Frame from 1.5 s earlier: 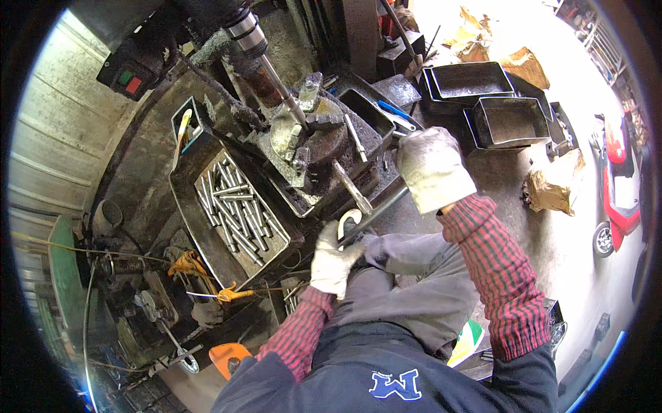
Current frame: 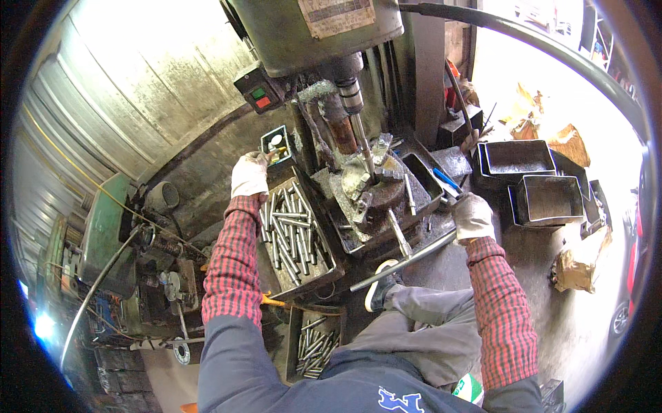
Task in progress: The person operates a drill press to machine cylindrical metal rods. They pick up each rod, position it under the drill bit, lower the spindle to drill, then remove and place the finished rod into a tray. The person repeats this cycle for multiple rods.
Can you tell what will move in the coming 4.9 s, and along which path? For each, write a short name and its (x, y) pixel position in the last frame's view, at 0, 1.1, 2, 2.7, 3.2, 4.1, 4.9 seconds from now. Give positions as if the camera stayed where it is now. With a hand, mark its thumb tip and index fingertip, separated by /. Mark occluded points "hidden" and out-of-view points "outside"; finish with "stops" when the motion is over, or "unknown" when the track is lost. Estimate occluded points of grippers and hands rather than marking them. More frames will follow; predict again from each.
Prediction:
small wooden-handled brush: (269, 158) (353, 152) (271, 154) stops
long drill press feed lever: (553, 50) (553, 50) (553, 50) (577, 62) (572, 84) (562, 108) (506, 133)
long T-handle chuck wrench: (408, 260) (416, 263) (416, 265) (398, 276) stops
left hand: (263, 155)/(261, 158) (332, 162)/(333, 159) (279, 171)/(252, 157) (483, 219)/(477, 216) (480, 215)/(477, 214) (480, 212)/(479, 208) (479, 228)/(479, 211)
right hand: (449, 200)/(461, 206) (454, 201)/(459, 206) (453, 200)/(457, 203) (620, 211)/(616, 185) unknown

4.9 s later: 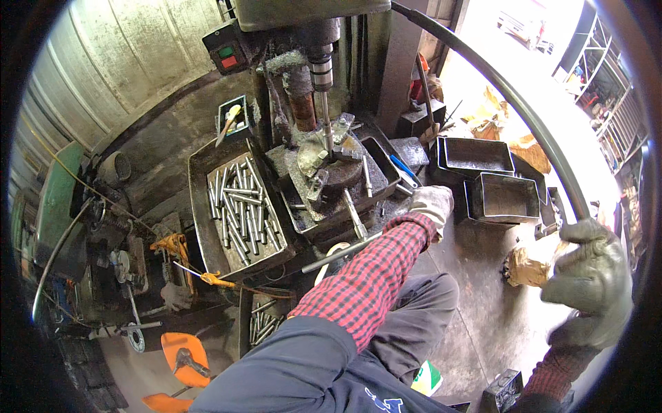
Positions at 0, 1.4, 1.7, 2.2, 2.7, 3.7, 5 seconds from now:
long drill press feed lever: (509, 95) (497, 119) (492, 117) (483, 122) (473, 123) (447, 111) (556, 94)
left hand: (436, 216)/(437, 200) (435, 209)/(435, 207) (435, 208)/(435, 206) (435, 212)/(435, 209) (433, 218)/(435, 213) (436, 227)/(437, 223) (437, 211)/(434, 211)
right hand: (542, 341)/(554, 287) (517, 271)/(524, 256) (513, 268)/(518, 256) (501, 271)/(509, 255) (492, 272)/(497, 248) (483, 264)/(490, 251) (560, 252)/(576, 219)

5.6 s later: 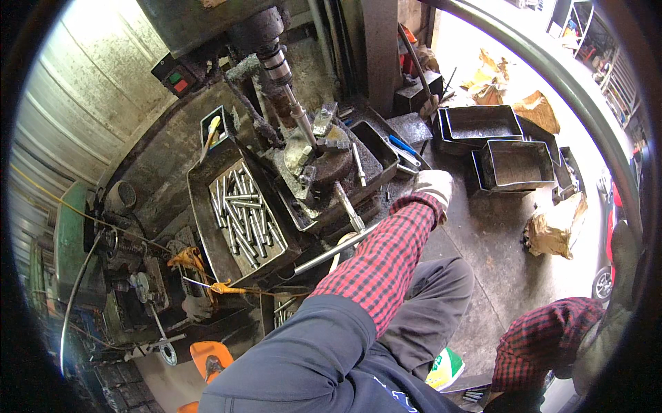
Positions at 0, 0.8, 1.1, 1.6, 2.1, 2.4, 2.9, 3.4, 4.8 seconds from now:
long drill press feed lever: (553, 67) (518, 85) (507, 90) (492, 94) (464, 85) (460, 92) (451, 96) (445, 98) (443, 80)
left hand: (438, 192)/(437, 192) (435, 190)/(434, 191) (435, 192)/(433, 192) (448, 188)/(438, 175) (581, 233)/(586, 215) (569, 237)/(573, 229) (552, 241)/(558, 233) (544, 241)/(548, 235) (550, 195)/(548, 198)
right hand: (584, 240)/(604, 202) (587, 243)/(610, 211) (581, 245)/(602, 220) (563, 245)/(586, 226) (557, 270)/(564, 245) (549, 272)/(555, 244) (535, 267)/(541, 243) (528, 264)/(533, 247) (525, 232)/(532, 198)

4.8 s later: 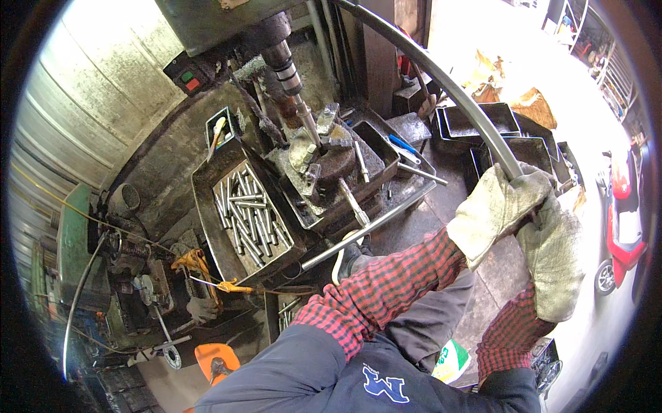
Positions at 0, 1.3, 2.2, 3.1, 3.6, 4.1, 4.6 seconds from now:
long drill press feed lever: (440, 77) (480, 83) (501, 76) (522, 58) (530, 48) (535, 38) (537, 31)
left hand: (545, 180)/(544, 183) (421, 220)/(413, 199) (391, 212)/(383, 215) (391, 211)/(384, 214) (392, 212)/(383, 214) (392, 212)/(384, 213) (390, 217)/(385, 215)
right hand: (524, 216)/(528, 185) (556, 220)/(567, 191) (577, 206)/(593, 189) (604, 193)/(621, 173) (614, 178)/(633, 160) unknown

